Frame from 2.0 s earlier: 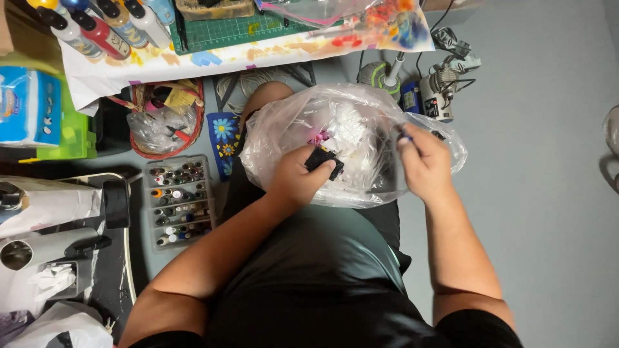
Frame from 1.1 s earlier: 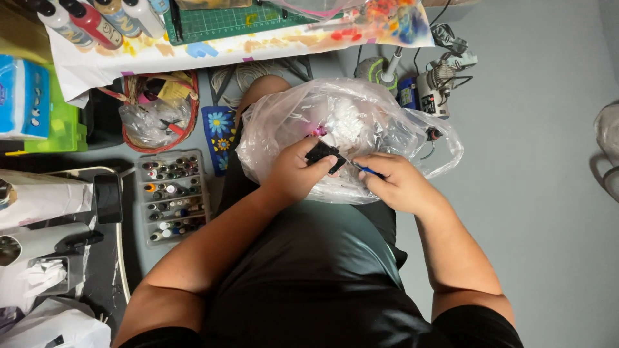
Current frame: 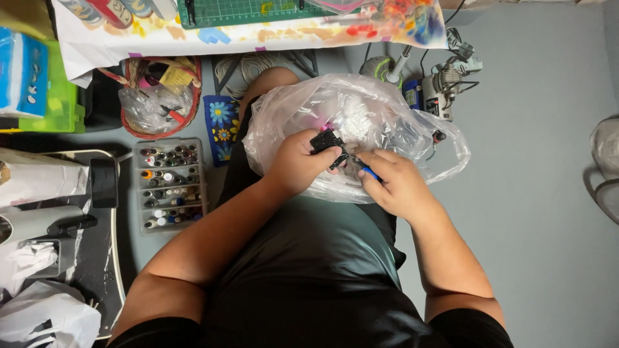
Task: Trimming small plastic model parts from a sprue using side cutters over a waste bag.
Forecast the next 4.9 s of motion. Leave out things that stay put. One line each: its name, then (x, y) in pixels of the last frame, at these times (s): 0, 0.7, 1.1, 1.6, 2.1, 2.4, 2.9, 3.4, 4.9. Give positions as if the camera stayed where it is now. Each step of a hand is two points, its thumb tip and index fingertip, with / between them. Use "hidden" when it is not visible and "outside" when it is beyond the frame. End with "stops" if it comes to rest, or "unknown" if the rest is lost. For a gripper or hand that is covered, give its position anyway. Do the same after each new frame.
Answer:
blue-handled side cutters: (366, 169) (360, 165) (358, 164) (358, 164) (351, 163) (355, 158) (352, 158) (350, 163) (349, 165)
left hand: (336, 150)/(338, 153) (335, 151)/(334, 154) (336, 150)/(333, 153) (336, 149)/(329, 154) (333, 144)/(321, 155) (333, 142)/(324, 153) (332, 143)/(321, 156) (332, 142)/(325, 154) (330, 145)/(335, 156)
right hand: (361, 170)/(354, 156) (360, 172)/(361, 154) (357, 172)/(364, 154) (356, 171)/(363, 152) (352, 170)/(355, 151) (356, 164)/(359, 144) (354, 162)/(357, 143) (350, 166)/(352, 149) (358, 167)/(357, 157)

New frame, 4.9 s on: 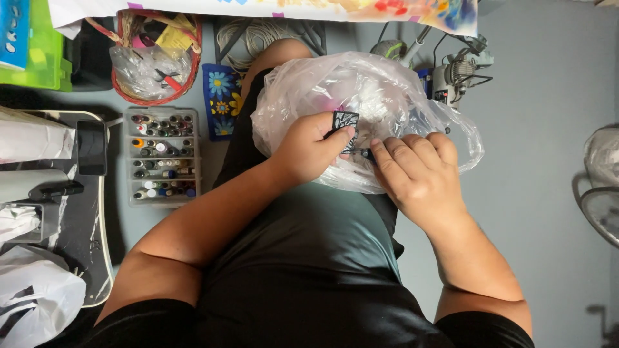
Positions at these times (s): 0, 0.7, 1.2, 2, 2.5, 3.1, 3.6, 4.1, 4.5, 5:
small black plastic model part: (344, 126) (346, 126) (350, 127) (360, 132) (354, 121) (352, 101) (354, 107) (354, 109) (354, 112) (349, 114)
blue-handled side cutters: (368, 154) (364, 152) (362, 152) (384, 170) (393, 162) (368, 156) (362, 163) (365, 166) (361, 161) (380, 153)
left hand: (346, 130)/(350, 142) (349, 132)/(348, 148) (355, 136)/(345, 153) (358, 136)/(350, 154) (363, 123)/(363, 136) (359, 98)/(352, 119) (361, 102)/(354, 125) (364, 111)/(354, 131) (362, 113)/(355, 133) (355, 115)/(352, 133)
right hand: (377, 156)/(376, 146) (380, 154)/(373, 147) (374, 152)/(370, 149) (374, 170)/(372, 155) (382, 162)/(381, 144) (372, 154)/(359, 143) (368, 155)/(355, 144) (373, 156)/(359, 149) (366, 154)/(354, 147) (385, 149)/(371, 140)

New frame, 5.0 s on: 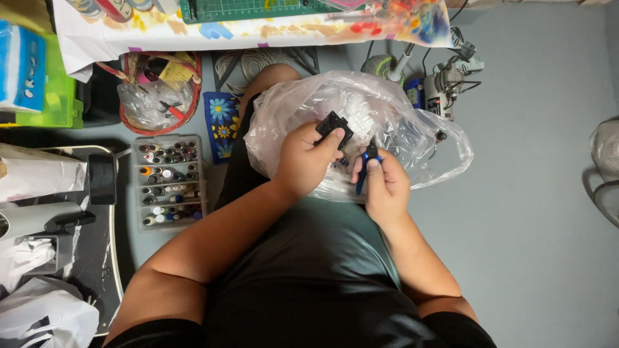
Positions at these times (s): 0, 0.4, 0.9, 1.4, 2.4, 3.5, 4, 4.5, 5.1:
blue-handled side cutters: (368, 162) (352, 170) (356, 169) (373, 163) (356, 173) (358, 172) (357, 173) (361, 170) (356, 170)
right hand: (373, 158)/(358, 151) (356, 169)/(343, 167) (358, 165)/(346, 162) (378, 160)/(360, 159) (360, 169)/(345, 170) (359, 170)/(348, 165) (358, 171)/(345, 172) (363, 167)/(347, 167) (359, 173)/(349, 168)

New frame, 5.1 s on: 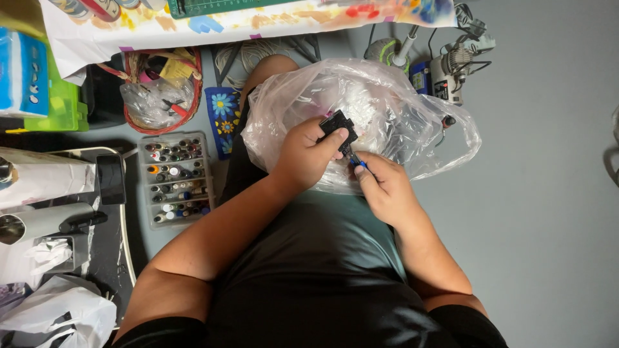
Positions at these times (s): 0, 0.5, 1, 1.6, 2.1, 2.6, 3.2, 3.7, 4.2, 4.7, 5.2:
small black plastic model part: (339, 128) (338, 129) (335, 127) (330, 122) (334, 126) (325, 117) (329, 123) stops
blue-handled side cutters: (356, 162) (355, 161) (383, 158) (382, 173) (369, 134) (378, 139) (351, 163) stops
left hand: (344, 128)/(344, 141) (345, 128)/(341, 149) (341, 129)/(339, 126) (332, 121)/(330, 118) (339, 126)/(329, 121) (332, 119)/(331, 109) (334, 119)/(333, 128) (341, 126)/(344, 132) (341, 127)/(342, 140) (338, 125)/(339, 138) (336, 125)/(337, 138)
right hand: (359, 165)/(349, 160) (359, 161)/(346, 159) (389, 156)/(372, 143) (377, 166)/(366, 165) (354, 124)/(355, 125) (373, 145)/(363, 131) (359, 148)/(329, 152) (362, 148)/(337, 152) stops

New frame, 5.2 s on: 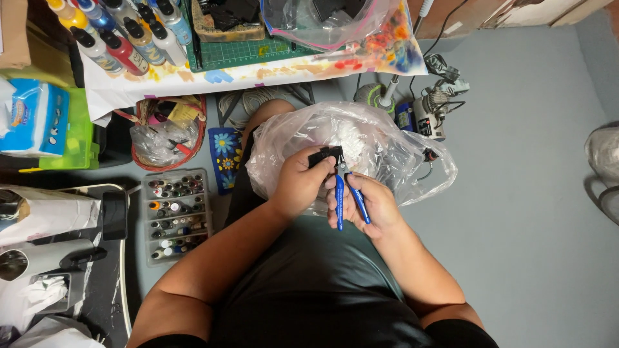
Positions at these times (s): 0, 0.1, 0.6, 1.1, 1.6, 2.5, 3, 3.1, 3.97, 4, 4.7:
blue-handled side cutters: (346, 191) (346, 191) (347, 193) (346, 191) (346, 193) (347, 192) (359, 192) (363, 189) (349, 195) stops
right hand: (351, 178)/(331, 183) (351, 179)/(331, 183) (349, 178)/(333, 185) (344, 177)/(336, 190) (347, 181)/(333, 186) (349, 179)/(333, 185) (362, 181)/(344, 186) (368, 180)/(349, 185) (351, 182)/(334, 188) stops

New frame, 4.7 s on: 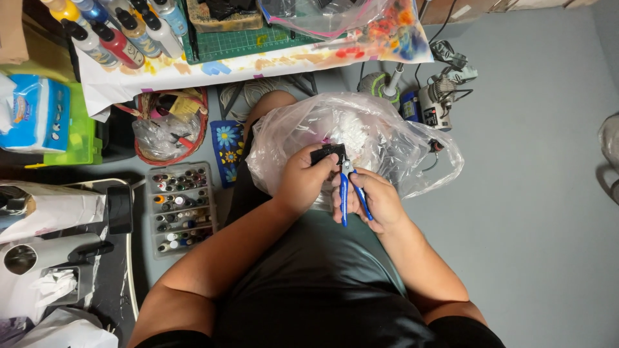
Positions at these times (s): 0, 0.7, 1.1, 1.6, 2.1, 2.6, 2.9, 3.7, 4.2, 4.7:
blue-handled side cutters: (350, 189) (349, 189) (351, 188) (349, 186) (364, 182) (353, 190) (350, 195) (379, 176) (374, 208) (376, 214)
left hand: (336, 156)/(338, 162) (336, 157)/(338, 163) (338, 158)/(340, 156) (340, 159)/(342, 157) (338, 160)/(340, 160) (340, 162)/(345, 151) (338, 163)/(347, 151) (329, 162)/(325, 146) (328, 156)/(325, 132) (329, 160)/(323, 134)
right hand: (351, 176)/(337, 181) (349, 175)/(339, 180) (353, 174)/(337, 178) (349, 178)/(339, 183) (372, 175)/(350, 176) (359, 183)/(342, 183) (350, 184)/(335, 183) (384, 178)/(367, 170) (370, 194)/(362, 188) (383, 225)/(369, 209)

